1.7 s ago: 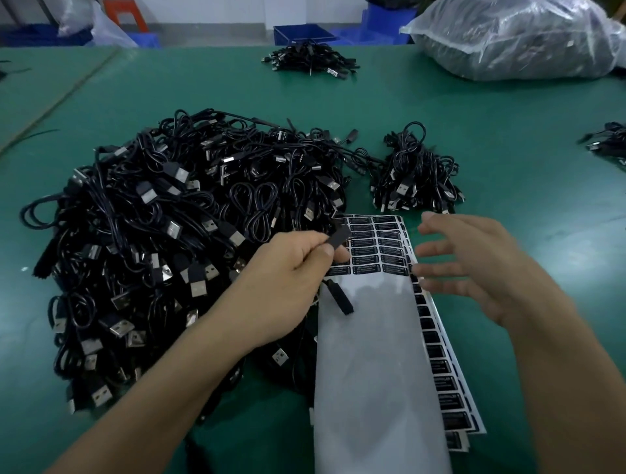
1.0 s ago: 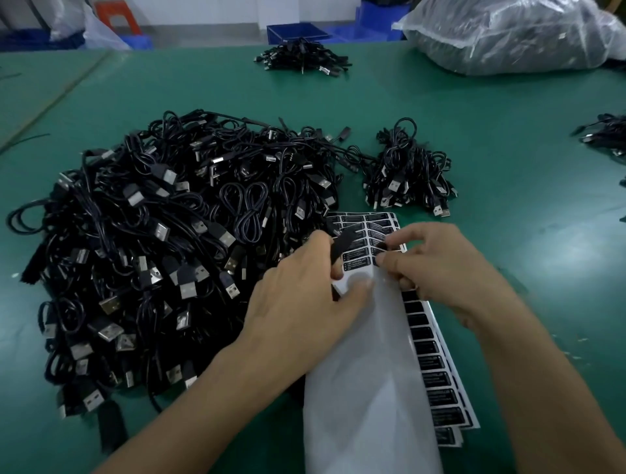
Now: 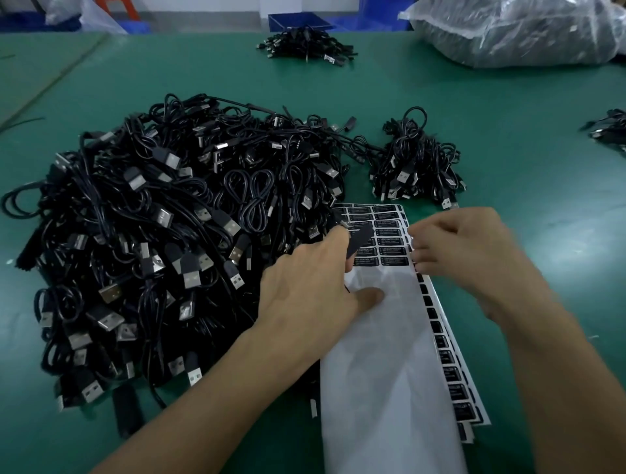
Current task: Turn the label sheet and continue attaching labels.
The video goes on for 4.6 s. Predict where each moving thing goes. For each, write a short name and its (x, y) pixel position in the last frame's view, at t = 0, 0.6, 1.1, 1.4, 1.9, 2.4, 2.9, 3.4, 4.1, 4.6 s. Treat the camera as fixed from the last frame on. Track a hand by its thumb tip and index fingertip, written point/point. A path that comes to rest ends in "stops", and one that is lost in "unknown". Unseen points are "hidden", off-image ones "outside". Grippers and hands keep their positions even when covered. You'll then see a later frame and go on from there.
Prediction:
black bundled USB cable: (357, 239) (347, 231) (353, 210) (365, 209) (371, 214) (301, 197) (307, 208) (343, 220) (331, 217) (331, 227)
small black sticker label: hidden hidden hidden hidden hidden (358, 235) (359, 241) (367, 225) (365, 222) (362, 221)
left hand: (390, 287)/(345, 266) (383, 283)/(339, 263) (396, 252)/(350, 244) (389, 248)/(356, 242) (379, 238)/(351, 242) (339, 226)/(303, 228) (352, 232)/(314, 243) (331, 213)/(359, 227) (319, 222)/(332, 228) (317, 233)/(340, 236)
right hand: (421, 234)/(415, 247) (394, 245)/(396, 239) (385, 250)/(391, 252) (388, 258)/(378, 264) (382, 248)/(373, 266) (399, 256)/(418, 264) (351, 242)/(355, 249) (368, 231)/(364, 227) (361, 228)/(374, 188) (363, 225)/(363, 202)

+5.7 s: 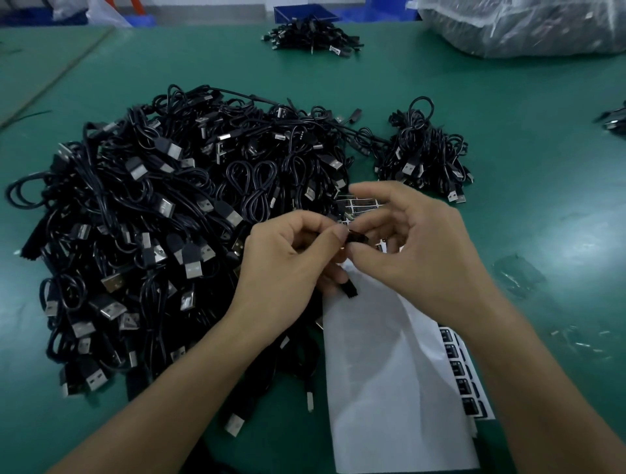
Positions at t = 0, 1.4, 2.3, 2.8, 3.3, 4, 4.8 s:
black bundled USB cable: (352, 237) (341, 213) (336, 225) (343, 226) (346, 228) (349, 229) (350, 231)
small black sticker label: (358, 237) (353, 202) (350, 213) (351, 216) (354, 215) stops
left hand: (340, 228)/(345, 239) (337, 224)/(340, 213) (326, 231)/(331, 264) (334, 231)/(349, 228) (336, 237)/(360, 228) (339, 238)/(365, 234) (342, 242)/(364, 235)
right hand: (349, 248)/(346, 192) (350, 211)/(351, 217) (352, 214)/(352, 227) (354, 217)/(353, 235) (358, 216)/(355, 238) (359, 219)/(355, 233) (358, 214)/(355, 232)

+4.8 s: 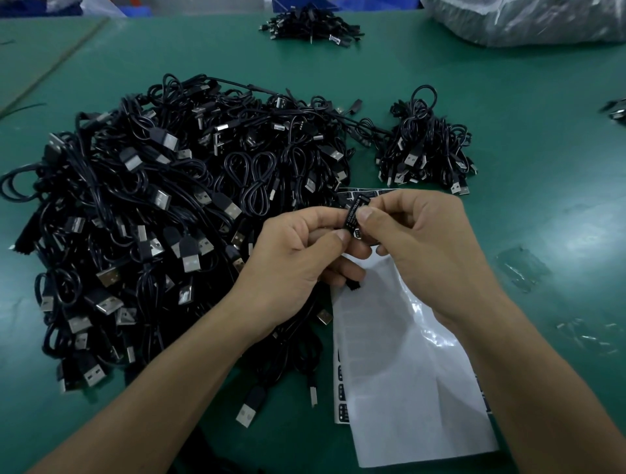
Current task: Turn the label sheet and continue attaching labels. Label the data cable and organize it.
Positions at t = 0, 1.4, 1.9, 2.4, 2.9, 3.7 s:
black bundled USB cable: (351, 223) (352, 209) (342, 221) (354, 223) (295, 229) (429, 134)
small black sticker label: (356, 211) (356, 205) (347, 216) (357, 219) (255, 145) hidden
left hand: (343, 235)/(366, 227) (338, 224)/(356, 230) (345, 226)/(349, 230) (346, 226)/(351, 245) (262, 150)/(267, 178) (272, 172)/(281, 184)
right hand: (359, 206)/(357, 224) (337, 213)/(355, 204) (358, 198)/(356, 229) (365, 186)/(356, 230) (296, 245)/(294, 257) (444, 90)/(447, 125)

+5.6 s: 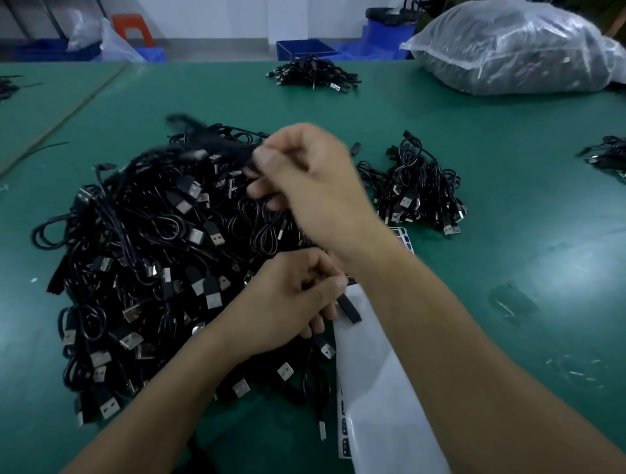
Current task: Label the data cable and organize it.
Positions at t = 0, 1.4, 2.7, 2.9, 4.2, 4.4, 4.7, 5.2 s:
white label sheet with black stickers: (381, 366) (381, 366) (423, 353) (431, 360) (414, 362) (407, 356) (408, 357) (391, 361)
black bundled USB cable: (223, 147) (221, 166) (368, 233) (363, 229) (361, 232) (359, 230) (353, 227) (340, 217)
left hand: (337, 275)/(341, 287) (213, 156)/(280, 173) (382, 278)/(361, 258) (391, 282)/(359, 259) (401, 276)/(370, 260) (391, 272)/(360, 259) (371, 261)/(361, 258) (354, 253)/(335, 251)
right hand: (258, 154)/(262, 154) (389, 256)/(387, 256) (400, 263)/(410, 269) (390, 268)/(396, 280) (385, 265)/(391, 288) (387, 266)/(390, 290) (388, 266)/(383, 289) (384, 267)/(425, 295)

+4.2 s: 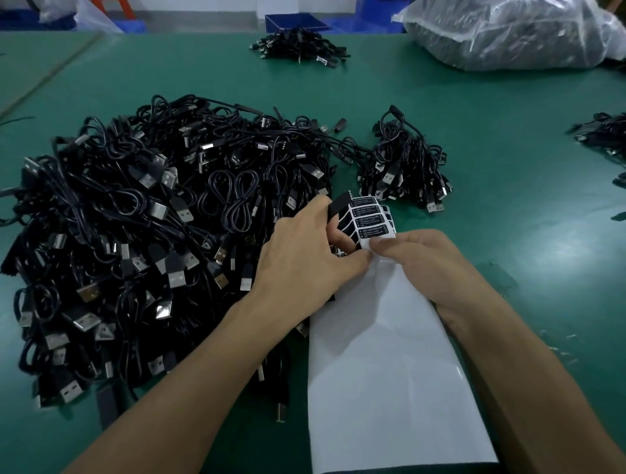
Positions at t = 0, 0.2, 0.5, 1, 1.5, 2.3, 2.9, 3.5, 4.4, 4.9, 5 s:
white label sheet with black stickers: (386, 337) (379, 331) (381, 333) (366, 338) (371, 339) stops
black bundled USB cable: (337, 206) (335, 204) (330, 201) (316, 191) (309, 188) (324, 184) (330, 208) (332, 225) (331, 231) stops
small black sticker label: hidden hidden hidden (355, 237) (350, 235) (361, 212) (359, 201) (345, 213) (335, 220) stops
left hand: (379, 251)/(345, 234) (369, 248)/(335, 234) (350, 237)/(336, 233) (332, 229)/(310, 226) (332, 227)/(305, 223) (310, 191)/(338, 206) (321, 220)/(329, 232) (327, 234)/(343, 241) (331, 240)/(340, 251) stops
right hand: (364, 242)/(372, 266) (366, 243)/(370, 268) (368, 243)/(363, 267) (365, 244)/(404, 271) (345, 245)/(351, 234) (361, 215)/(366, 215) (364, 211)/(361, 207) (345, 220)/(340, 224) (340, 224)/(338, 231) stops

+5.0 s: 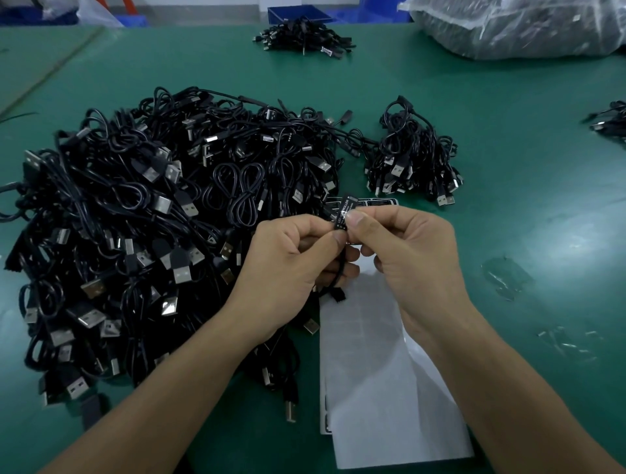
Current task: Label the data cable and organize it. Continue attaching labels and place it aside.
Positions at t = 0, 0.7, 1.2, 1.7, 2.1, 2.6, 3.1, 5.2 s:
black bundled USB cable: (339, 226) (341, 226) (342, 227) (342, 226) (358, 217) (350, 228) (338, 211) (407, 139)
small black sticker label: (344, 213) (346, 212) (348, 208) (350, 208) (364, 207) (351, 200) (339, 193) hidden
left hand: (342, 233)/(349, 246) (342, 235)/(352, 244) (342, 237)/(352, 245) (344, 236)/(353, 245) (351, 230)/(355, 251) (347, 229)/(358, 261) (327, 212)/(343, 230) (314, 251)/(314, 248)
right hand: (350, 216)/(347, 223) (345, 213)/(347, 221) (343, 212)/(363, 208) (344, 215)/(359, 200) (357, 216)/(364, 214) (351, 214)/(357, 221) (367, 191)/(348, 224) (168, 138)/(201, 172)

